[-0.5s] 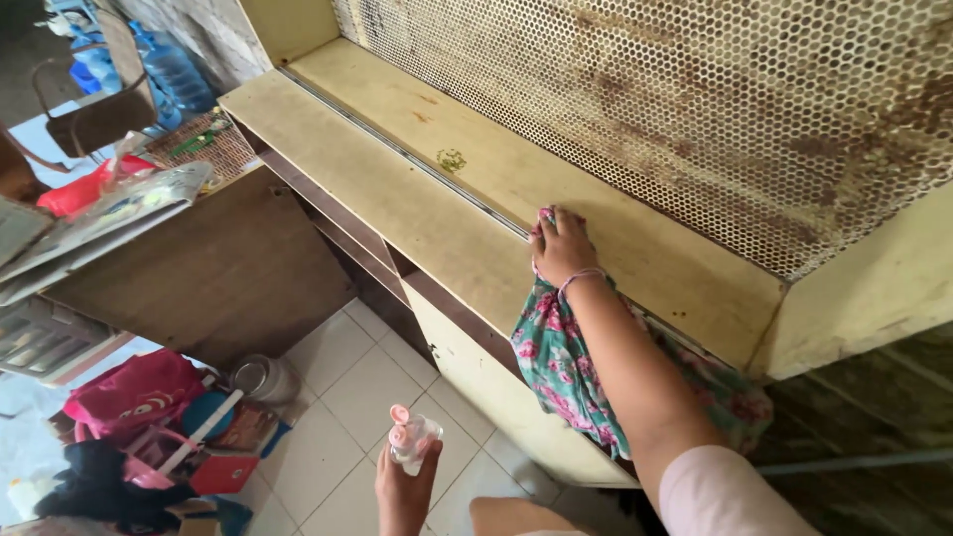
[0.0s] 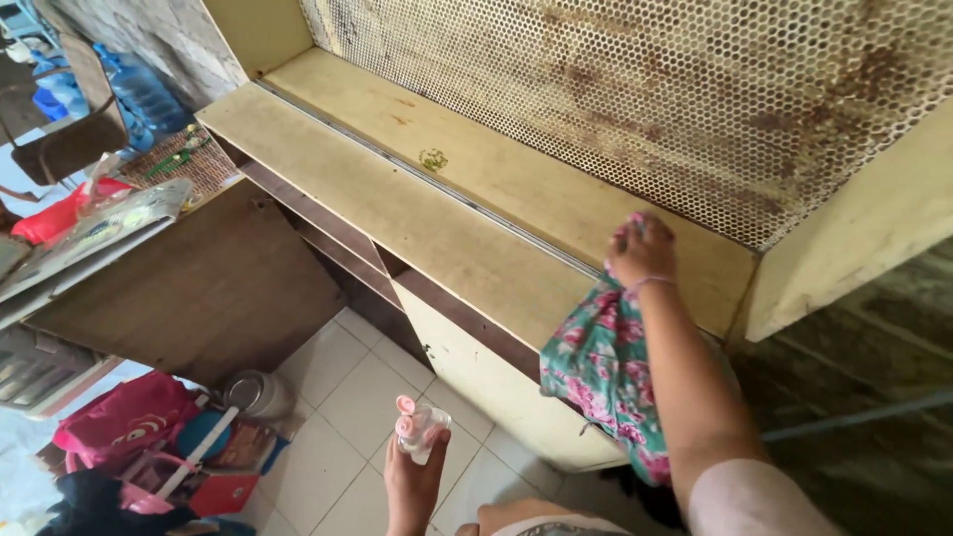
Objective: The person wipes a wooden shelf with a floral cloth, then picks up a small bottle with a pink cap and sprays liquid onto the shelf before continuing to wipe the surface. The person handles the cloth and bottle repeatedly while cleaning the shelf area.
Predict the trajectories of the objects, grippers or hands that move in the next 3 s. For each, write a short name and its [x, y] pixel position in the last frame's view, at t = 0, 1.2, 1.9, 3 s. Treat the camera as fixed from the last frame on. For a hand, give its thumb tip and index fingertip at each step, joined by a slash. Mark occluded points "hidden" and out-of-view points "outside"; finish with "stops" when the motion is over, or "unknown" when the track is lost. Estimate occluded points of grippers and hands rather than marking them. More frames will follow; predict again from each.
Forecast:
green floral cloth: [608, 362] [628, 371] [622, 380] [615, 365]
small clear bottle with pink cap: [418, 430] [443, 404] [534, 264] [576, 217]
left hand: [447, 439]/[420, 419] [468, 422]/[448, 407] [527, 284]/[526, 250] [545, 225]/[565, 198]
right hand: [616, 234]/[625, 226] [688, 252]/[705, 249] [624, 252]/[633, 225] [622, 241]/[630, 219]

